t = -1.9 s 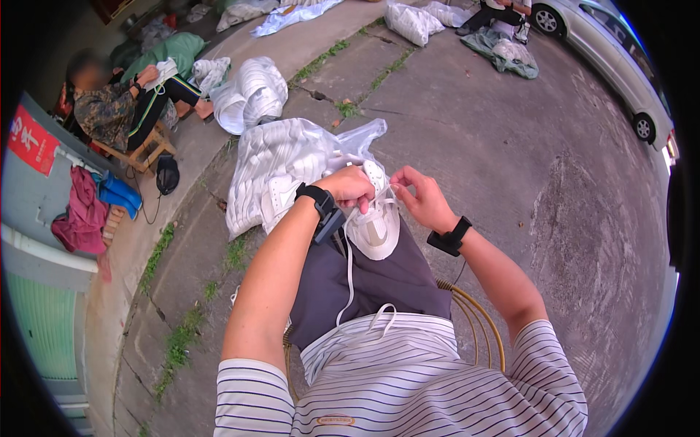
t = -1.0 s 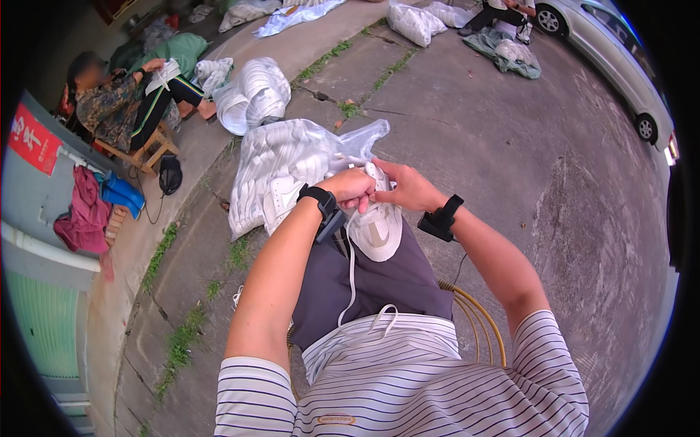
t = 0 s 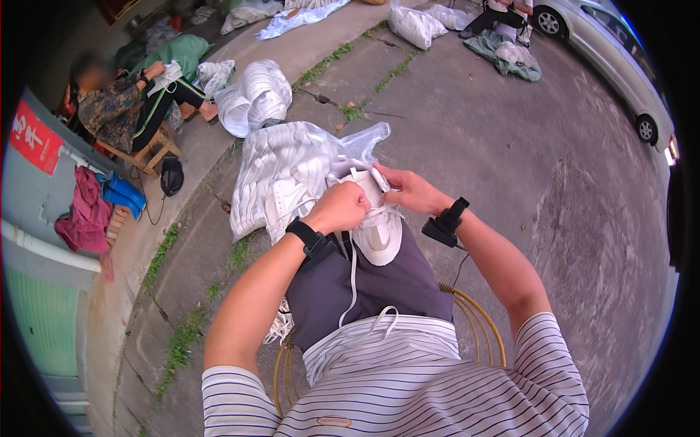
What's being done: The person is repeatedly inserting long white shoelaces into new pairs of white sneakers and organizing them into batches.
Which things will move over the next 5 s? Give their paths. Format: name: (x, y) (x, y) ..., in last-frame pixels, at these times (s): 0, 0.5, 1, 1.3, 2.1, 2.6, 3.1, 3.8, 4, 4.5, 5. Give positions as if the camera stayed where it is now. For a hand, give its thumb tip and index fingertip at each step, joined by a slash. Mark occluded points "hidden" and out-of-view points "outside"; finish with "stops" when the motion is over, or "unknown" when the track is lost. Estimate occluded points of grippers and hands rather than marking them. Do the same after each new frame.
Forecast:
white sneaker with grey trim: (376, 219) (373, 215) (373, 214) (372, 217) (372, 211) (369, 214) (371, 215) (377, 215) (379, 203) stops
long white shoelace: (353, 240) (328, 206) (329, 220) (350, 247) (331, 205) (353, 247) (354, 247) (360, 247) (321, 211) (352, 199) (352, 199)
left hand: (369, 204)/(364, 212) (258, 201)/(257, 208) (264, 207)/(262, 192) (364, 206)/(361, 197) (263, 205)/(258, 202) (362, 208)/(357, 198) (361, 205)/(355, 202) (370, 211)/(366, 201) (391, 212)/(390, 200) (480, 240)/(464, 244) (502, 237)/(500, 219)
right hand: (387, 197)/(378, 163) (395, 193)/(390, 159) (393, 193)/(389, 159) (376, 197)/(375, 163) (395, 190)/(391, 155) (376, 192)/(383, 161) (376, 193)/(380, 160) (388, 187)/(390, 166) (410, 171)/(402, 166) (441, 186)/(435, 194) (459, 191)/(455, 200)

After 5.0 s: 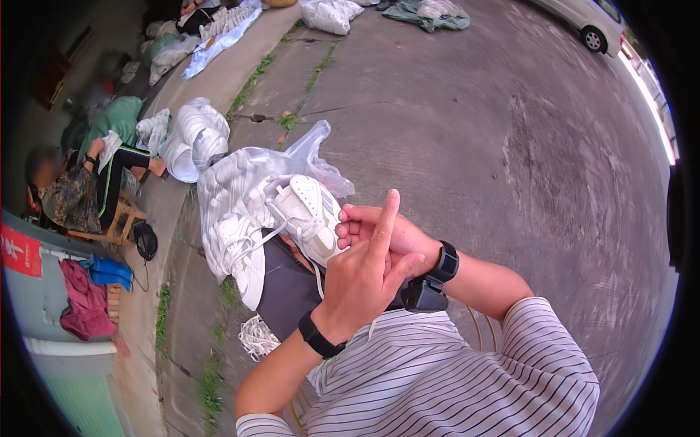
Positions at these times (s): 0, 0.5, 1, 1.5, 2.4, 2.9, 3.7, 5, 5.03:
left hand: (413, 250)/(401, 232) (424, 253)/(411, 206) (407, 250)/(391, 228) (391, 254)/(377, 258) (399, 264)/(377, 249) (387, 268)/(368, 246) (375, 267)/(346, 221) (390, 280)/(368, 247) (390, 281)/(366, 239)
right hand: (352, 204)/(348, 217) (358, 204)/(353, 218) (359, 211)/(354, 223) (355, 211)/(348, 222) (354, 211)/(352, 223) (349, 216)/(349, 227) (345, 230)/(346, 236) (352, 222)/(348, 236) (352, 222)/(349, 236)

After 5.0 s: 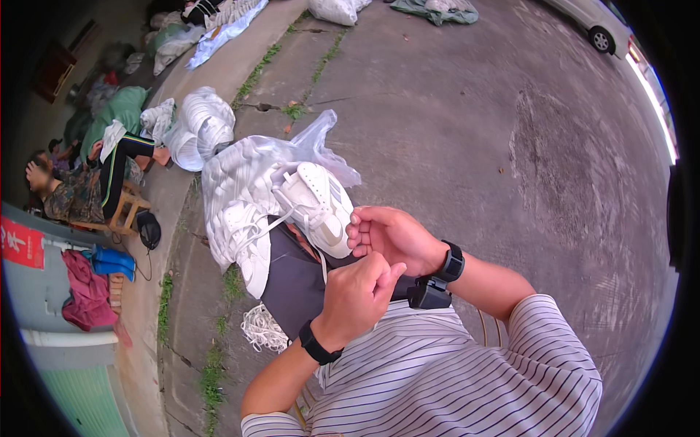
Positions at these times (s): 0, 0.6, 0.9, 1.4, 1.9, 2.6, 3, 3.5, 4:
white sneaker with grey trim: (318, 208) (318, 208) (318, 208) (318, 208) (318, 208) (301, 222) (292, 230) stops
long white shoelace: (288, 216) (288, 216) (288, 216) (288, 216) (288, 216) (305, 270) (317, 223) (321, 222) (318, 252)
left hand: (402, 266)/(379, 223) (403, 266)/(386, 272) (404, 270)/(385, 284) (418, 262)/(398, 212) (421, 301)/(412, 259) (269, 237)/(266, 238) (304, 272)/(298, 270) (276, 263)/(272, 261) (204, 283)/(206, 269)
right hand: (364, 207)/(360, 221) (360, 230)/(365, 227) (368, 248)/(370, 237) (374, 266)/(361, 245) (355, 281)/(355, 263) (303, 237)/(298, 205) (332, 247)/(319, 232) (371, 245)/(361, 242) (405, 243)/(413, 248)

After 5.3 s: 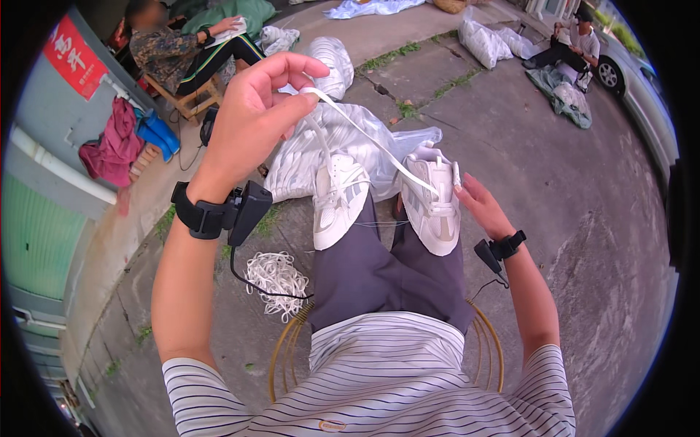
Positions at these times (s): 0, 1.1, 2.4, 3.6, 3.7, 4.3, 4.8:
white sneaker with grey trim: (433, 201) (365, 198) (430, 195) (421, 216) (425, 217) (426, 230) (432, 228)
white sneaker with grey trim: (339, 200) (306, 189) (287, 210) stops
long white shoelace: (377, 145) (329, 203) (326, 206) (357, 148) (335, 154) (387, 231) (391, 234)
left hand: (315, 100)/(325, 72) (286, 188)/(286, 176) (232, 192)/(245, 185) (303, 111)/(309, 106) (276, 95)/(283, 89) (364, 140)/(369, 102) (356, 209)/(358, 200)
right hand: (463, 188)/(466, 174) (385, 165)/(368, 174) (463, 173)/(460, 162) (443, 195)/(451, 174) (449, 195)/(455, 177) (453, 209)/(460, 186) (465, 206)/(465, 183)

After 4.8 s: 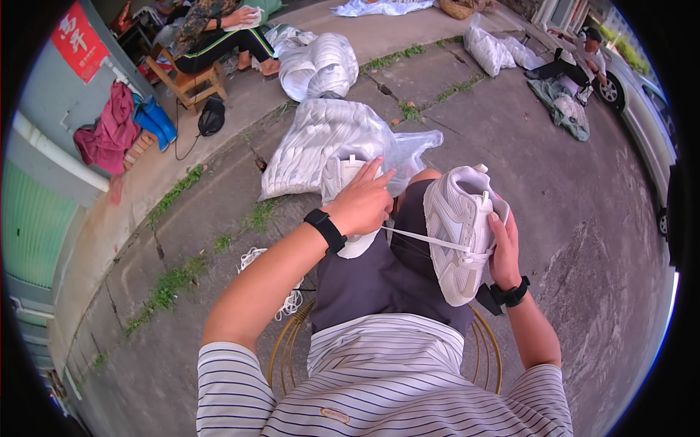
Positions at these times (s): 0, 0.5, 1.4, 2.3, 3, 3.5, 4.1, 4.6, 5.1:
white sneaker with grey trim: (462, 233) (419, 199) (333, 201) (345, 202) (337, 207) (342, 213) (332, 273) (316, 317) (321, 347)
long white shoelace: (418, 237) (373, 184) (297, 203) (336, 199) (322, 199) (329, 224) (331, 315) (412, 287) (419, 313)
left hand: (384, 211)/(386, 201) (337, 190)/(326, 192) (273, 215)/(274, 206) (333, 170)/(334, 169) (309, 162)/(326, 175) (290, 165)/(313, 155) (294, 264)/(305, 213) (306, 357)/(306, 263) (316, 385)/(313, 295)
right hand: (496, 213)/(493, 191) (457, 170)/(442, 167) (347, 159)/(353, 152) (349, 179)/(380, 157) (344, 186)/(375, 156) (370, 209)/(381, 158) (369, 306)/(383, 210) (361, 345)/(359, 275) (357, 380)/(343, 292)

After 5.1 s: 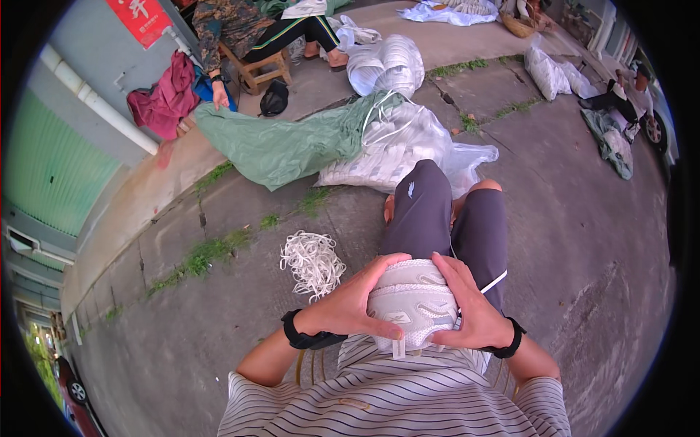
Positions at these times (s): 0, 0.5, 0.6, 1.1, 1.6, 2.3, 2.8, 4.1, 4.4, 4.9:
white sneaker with grey trim: (412, 304) (411, 317) (415, 307) (424, 297) (443, 299) (433, 319) (403, 287) (406, 305) (418, 303) (480, 272)
long white shoelace: (494, 282) (489, 293) (491, 293) (493, 281) (367, 278) (351, 305) (334, 310) (338, 321) (340, 324) (415, 340)
left hand: (404, 338)/(410, 256) (407, 353)/(409, 273) (410, 349)/(404, 260) (415, 320)/(402, 257) (426, 344)/(390, 247) (408, 367)/(431, 318) (394, 331)/(404, 282) (399, 366)/(412, 344) (401, 379)/(412, 354) (362, 348)/(377, 317)
right hand: (434, 340)/(442, 254) (435, 335)/(431, 275) (439, 327)/(437, 266) (447, 315)/(445, 257) (467, 317)/(473, 249) (476, 285)/(449, 271) (473, 308)/(452, 261) (435, 359)/(424, 312) (445, 349)/(431, 309) (491, 334)/(480, 279)

